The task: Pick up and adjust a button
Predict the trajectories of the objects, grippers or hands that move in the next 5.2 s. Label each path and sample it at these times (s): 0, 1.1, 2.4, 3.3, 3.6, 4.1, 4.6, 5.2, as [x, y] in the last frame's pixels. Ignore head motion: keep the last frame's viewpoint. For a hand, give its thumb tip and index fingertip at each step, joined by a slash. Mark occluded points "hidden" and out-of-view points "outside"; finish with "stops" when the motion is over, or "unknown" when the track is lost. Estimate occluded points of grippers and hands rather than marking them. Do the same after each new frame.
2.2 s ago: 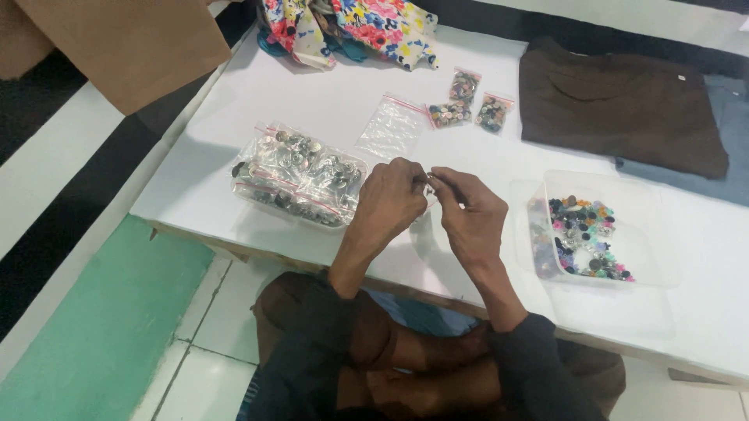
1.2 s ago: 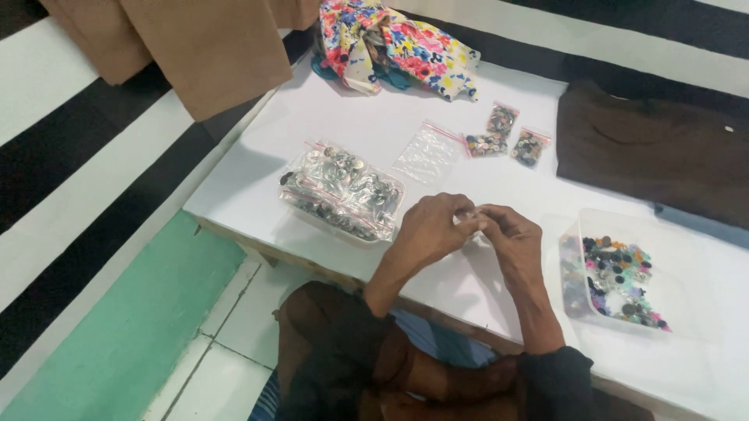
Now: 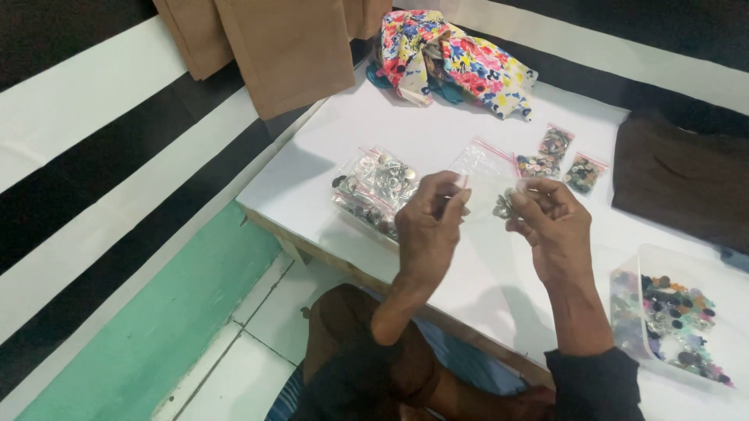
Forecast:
small clear zip bag of metal buttons: [489, 199] [393, 192] [420, 200] stops
left hand: [464, 194]/[462, 179] [389, 207]/[382, 195] [562, 265]/[568, 246] [685, 308]/[690, 308] [689, 312]/[715, 302] [709, 322]/[709, 315] [712, 324]/[708, 313] [708, 320]/[728, 310]
right hand: [517, 197]/[526, 183] [417, 175]/[409, 160] [618, 166]/[606, 161] [736, 318]/[719, 309] [735, 308]/[718, 299] [737, 310]/[710, 294] [721, 337]/[717, 337] outside/[729, 319]

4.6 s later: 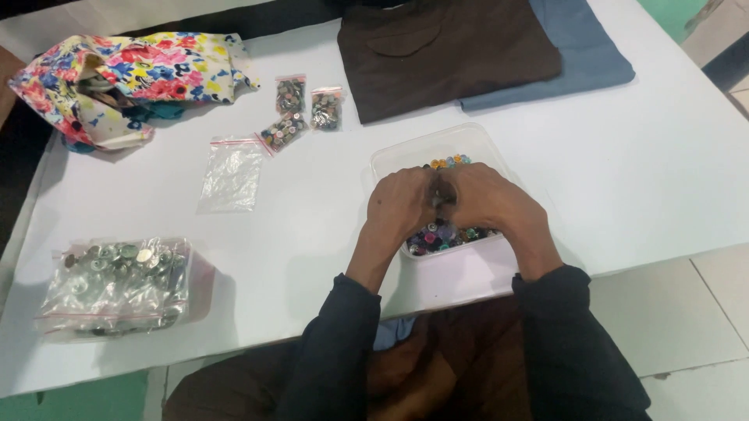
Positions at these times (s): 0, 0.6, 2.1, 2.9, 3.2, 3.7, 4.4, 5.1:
small round black button: hidden hidden hidden hidden hidden hidden [440, 213] [383, 211]
left hand: [434, 199]/[431, 190] [428, 199]/[437, 180] [437, 229]/[434, 228] [443, 228]/[450, 220] [432, 234]/[429, 233] [432, 229]/[433, 234] [436, 214]/[443, 210] [386, 221]/[387, 203]
right hand: [442, 206]/[445, 205] [453, 180]/[444, 185] [449, 200]/[447, 200] [452, 196]/[438, 186] [450, 198]/[437, 187] [461, 227]/[452, 224] [449, 218]/[440, 206] [393, 216]/[384, 214]

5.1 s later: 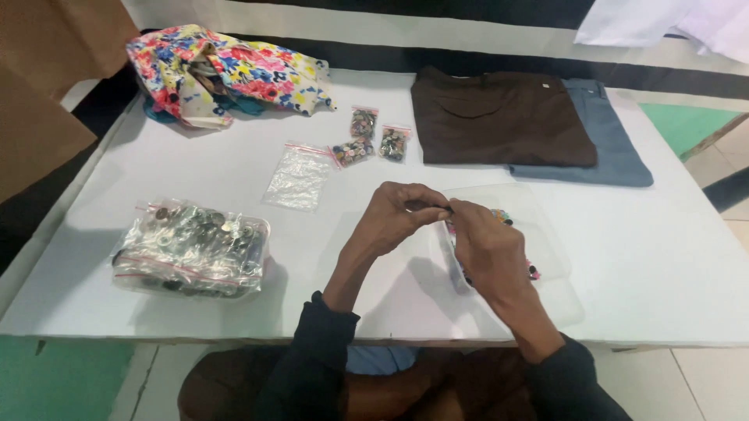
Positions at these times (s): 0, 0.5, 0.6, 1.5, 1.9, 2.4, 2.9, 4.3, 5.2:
small round black button: [448, 209] [390, 238] [389, 240] [394, 237] [398, 239] [394, 240] [392, 242] [390, 231] [390, 231]
left hand: [448, 218]/[451, 205] [392, 244]/[392, 237] [391, 243]/[392, 238] [390, 239]/[390, 235] [392, 243]/[393, 239] [393, 243]/[393, 237] [387, 246]/[388, 239] [484, 225]/[492, 225] [471, 232]/[472, 234]
right hand: [457, 214]/[450, 211] [399, 242]/[393, 240] [398, 242]/[393, 241] [410, 245]/[399, 239] [410, 243]/[404, 238] [407, 244]/[401, 243] [404, 244]/[399, 241] [494, 233]/[494, 234] [504, 239]/[499, 240]

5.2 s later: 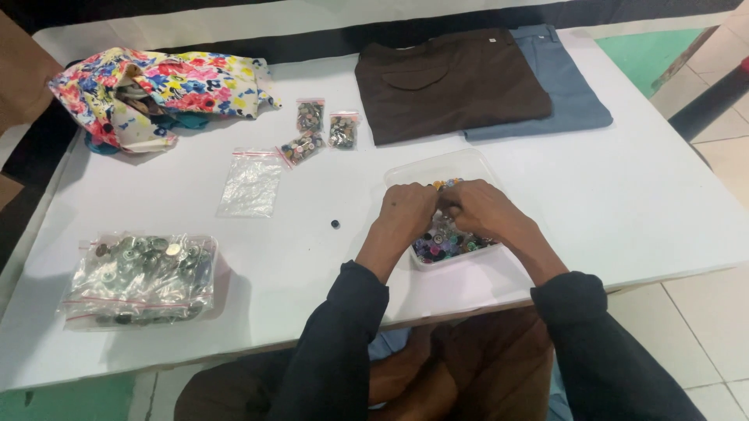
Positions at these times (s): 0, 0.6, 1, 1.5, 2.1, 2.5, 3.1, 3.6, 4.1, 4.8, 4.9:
small round black button: hidden hidden hidden hidden [440, 203] [435, 200] [435, 200] [437, 194] [381, 200] [332, 230] [331, 234]
left hand: [422, 208]/[423, 211] [427, 205]/[433, 194] [427, 206]/[432, 191] [425, 205]/[433, 192] [434, 206]/[435, 200] [435, 206]/[434, 197] [433, 201]/[433, 193] [433, 198]/[441, 190] [380, 206]/[381, 200] [323, 239]/[324, 233] [322, 240]/[325, 234]
right hand: [447, 211]/[445, 213] [446, 213]/[441, 205] [443, 213]/[437, 206] [448, 209]/[436, 208] [441, 200]/[429, 203] [437, 202]/[432, 196] [438, 201]/[434, 194] [450, 192]/[438, 180] [388, 200]/[383, 188] [333, 234]/[331, 224] [334, 235]/[331, 226]

